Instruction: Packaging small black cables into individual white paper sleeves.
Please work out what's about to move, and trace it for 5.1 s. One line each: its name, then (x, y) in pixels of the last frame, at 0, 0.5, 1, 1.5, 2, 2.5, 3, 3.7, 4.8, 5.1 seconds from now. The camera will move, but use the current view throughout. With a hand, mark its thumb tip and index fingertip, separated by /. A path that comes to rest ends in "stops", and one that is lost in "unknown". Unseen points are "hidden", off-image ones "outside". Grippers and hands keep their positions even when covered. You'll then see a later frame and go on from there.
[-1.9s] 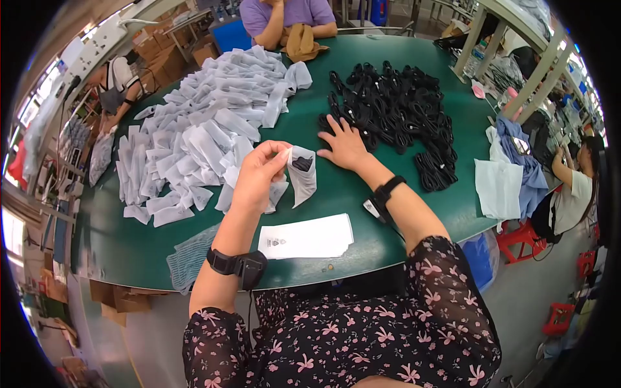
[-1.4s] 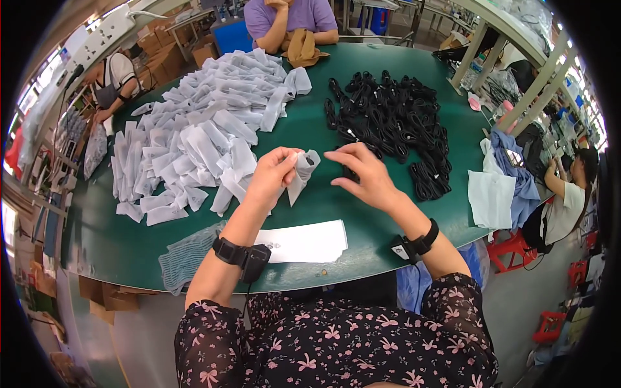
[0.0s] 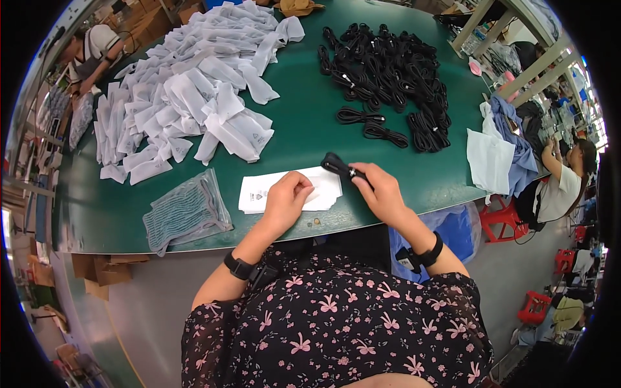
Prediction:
coiled black cable: (344, 169) (338, 194) (327, 177) hidden hidden hidden hidden hidden hidden hidden
white paper sleeve: (289, 188) (278, 176) (303, 177) (281, 133) (255, 87) stops
coiled black cable: (386, 135) (386, 135) (386, 135) (386, 135) (365, 155) (358, 166) (350, 179) (337, 189) (344, 171) hidden
white paper sleeve: hidden hidden hidden hidden (287, 189) (288, 189) (289, 196) (286, 184) (320, 170) (324, 189)
left hand: (309, 190)/(306, 188) (317, 190)/(316, 187) (304, 168)/(302, 167) (258, 102)/(265, 99) (318, 201)/(317, 189) (322, 199)/(317, 196) (318, 198)/(314, 199) (315, 188)/(311, 185) (322, 160)/(320, 161) (326, 150)/(329, 157)
right hand: (355, 180)/(354, 164) (346, 200)/(342, 186) (338, 184)/(328, 176) (353, 144)/(355, 126) (363, 161)/(366, 146) (356, 176)/(356, 150) (357, 187)/(350, 170) (343, 195)/(337, 181) (344, 178)/(350, 173) (339, 178)/(341, 169)

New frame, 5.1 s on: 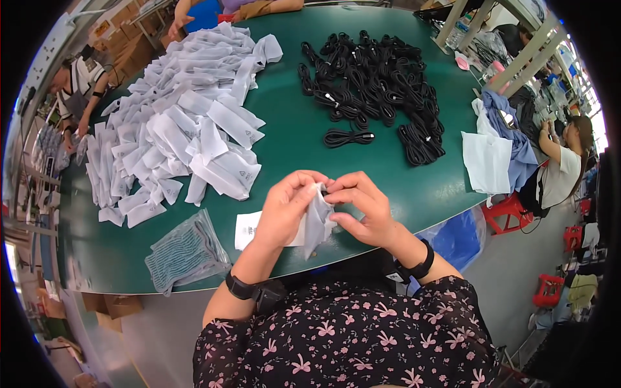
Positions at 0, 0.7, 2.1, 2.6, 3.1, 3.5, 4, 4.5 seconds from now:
white paper sleeve: (316, 223) (233, 123) (233, 123) (233, 123) (233, 123) hidden hidden hidden
coiled black cable: (348, 138) (346, 140) (327, 214) (345, 237) (338, 217) hidden hidden hidden
white paper sleeve: hidden (294, 220) (281, 218) (279, 226) (292, 210) (253, 148) (239, 141) (239, 141)
coiled black cable: hidden hidden hidden hidden hidden (412, 150) (399, 154) (337, 222)
left hand: (315, 184)/(319, 190) (289, 209)/(286, 195) (304, 215)/(300, 213) (317, 237)/(318, 234) (322, 215)/(319, 211) (212, 138)/(217, 133) (310, 229)/(306, 224) (302, 220)/(299, 219)
right hand: (331, 211)/(332, 202) (361, 150)/(351, 133) (341, 218)/(329, 201) (336, 232)/(329, 233) (338, 210)/(342, 209) (367, 174)/(371, 162) (400, 163)/(404, 154) (357, 232)/(347, 219)

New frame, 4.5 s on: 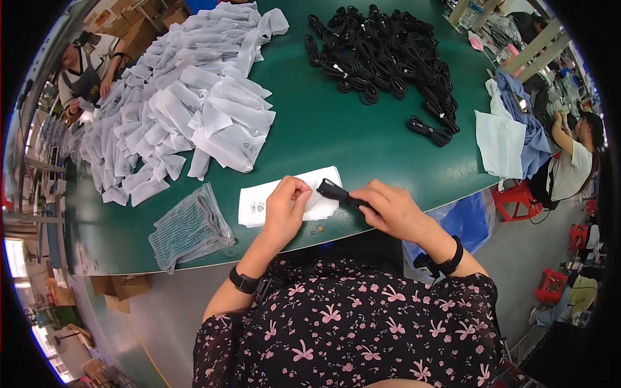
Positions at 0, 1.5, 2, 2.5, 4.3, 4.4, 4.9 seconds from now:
coiled black cable: (344, 196) (322, 152) hidden hidden hidden hidden hidden
white paper sleeve: (286, 196) (312, 165) (320, 172) (326, 172) hidden hidden hidden
coiled black cable: (428, 131) (428, 131) (428, 131) (428, 131) (427, 133) (428, 131) (384, 150)
left hand: (308, 194)/(305, 193) (307, 151)/(309, 155) (313, 152)/(317, 156) (314, 143)/(323, 143) (162, 152)/(161, 130) (157, 151)/(157, 132) (292, 200)/(292, 191)
right hand: (365, 208)/(355, 194) (321, 187)/(312, 169) (320, 180)/(322, 169) (321, 173)/(327, 163) (426, 147)/(433, 130) (436, 142)/(442, 124) (395, 160)/(399, 146)

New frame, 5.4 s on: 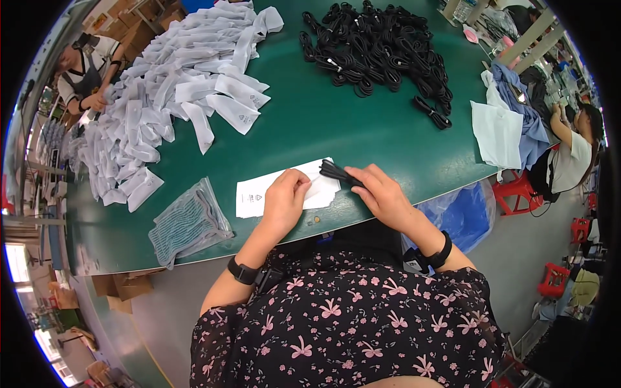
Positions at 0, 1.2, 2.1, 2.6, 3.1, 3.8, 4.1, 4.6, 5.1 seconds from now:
white paper sleeve: (284, 188) (222, 111) (209, 115) (209, 115) (209, 115) hidden hidden hidden hidden
coiled black cable: (432, 112) (426, 105) (351, 164) (341, 196) hidden hidden hidden hidden hidden
white paper sleeve: hidden (287, 188) (287, 189) (284, 185) (292, 160) (225, 112) stops
coiled black cable: hidden hidden hidden hidden hidden (381, 81) (354, 153) (347, 197) (343, 202)
white paper sleeve: hidden hidden hidden hidden (298, 188) (287, 187) (287, 189) (277, 181) (279, 189)
left hand: (308, 186)/(304, 182) (191, 114)/(192, 109) (305, 188)/(301, 186) (310, 191)/(308, 189) (269, 142)/(271, 138) (315, 192)/(312, 185) (305, 187)/(302, 185) (310, 190)/(309, 188) (310, 198)/(310, 196)
right hand: (357, 189)/(351, 167) (417, 117)/(420, 101) (356, 173)/(351, 152) (338, 201)/(330, 189) (334, 155)/(330, 131) (372, 80)/(379, 78) (378, 143)/(376, 151) (360, 180)/(360, 195) (354, 188)/(357, 199)

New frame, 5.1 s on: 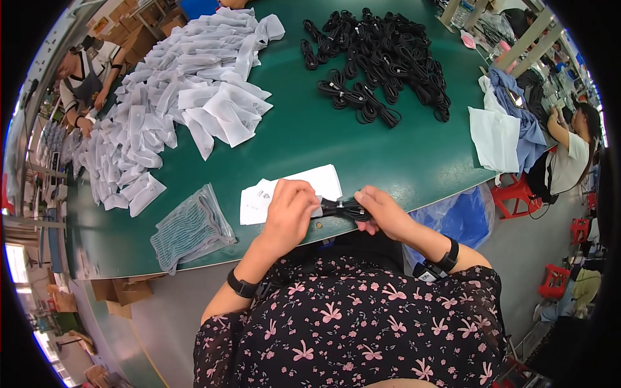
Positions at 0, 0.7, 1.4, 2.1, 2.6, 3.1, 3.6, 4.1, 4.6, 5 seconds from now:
coiled black cable: (344, 209) (329, 190) hidden hidden hidden hidden hidden hidden hidden hidden
white paper sleeve: (281, 196) (307, 187) (227, 115) (247, 117) (247, 117) (247, 117) (247, 117) (247, 117) (247, 117) hidden
coiled black cable: (380, 108) (380, 108) (377, 108) (352, 173) (340, 194) (345, 196) (310, 154) (309, 147) (306, 151) hidden
white paper sleeve: hidden hidden (288, 195) (289, 196) (288, 194) (290, 179) (305, 161) (314, 168) (318, 169) (297, 146)
coiled black cable: (341, 94) (341, 94) (341, 94) (341, 94) (341, 94) (341, 94) (341, 94) (341, 94) (341, 94) (344, 121)
left hand: (312, 205)/(312, 202) (307, 189)/(303, 187) (204, 107)/(205, 104) (316, 201)/(311, 196) (310, 194)/(308, 191) (321, 191)/(317, 189) (301, 149)/(302, 151) (297, 134)/(312, 133) (292, 137)/(306, 135) (263, 127)/(276, 118)
right hand: (355, 195)/(358, 206) (335, 200)/(341, 189) (379, 115)/(380, 98) (359, 179)/(356, 156) (354, 203)/(345, 184) (337, 202)/(339, 190) (323, 176)/(318, 150) (318, 166)/(309, 151) (327, 154)/(326, 149) (322, 119)/(321, 109)

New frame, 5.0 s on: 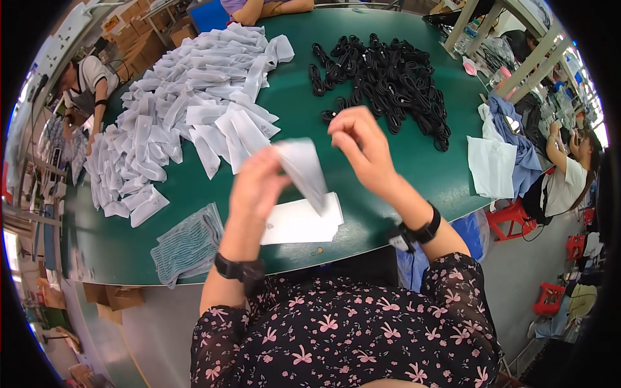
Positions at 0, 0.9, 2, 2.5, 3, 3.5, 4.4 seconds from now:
white paper sleeve: (304, 172) (243, 143) (243, 143) (243, 143) hidden hidden hidden
coiled black cable: (349, 147) (352, 194) (332, 221) (343, 212) hidden hidden hidden
white paper sleeve: (299, 219) (292, 219) (291, 218) (297, 209) (247, 134) stops
coiled black cable: (358, 139) (358, 139) (358, 139) (358, 139) (358, 137) (360, 178) (356, 206)
left hand: (273, 151)/(285, 144) (316, 220)/(312, 218) (313, 220)/(312, 216) (320, 211)/(318, 210) (240, 135)/(235, 124) (321, 224)/(316, 220) (318, 213)/(315, 211)
right hand: (330, 148)/(330, 138) (355, 202)/(351, 186) (353, 231)/(334, 219) (337, 218)/(334, 201) (354, 149)/(358, 133) (372, 172)/(368, 171) (362, 214)/(356, 201)

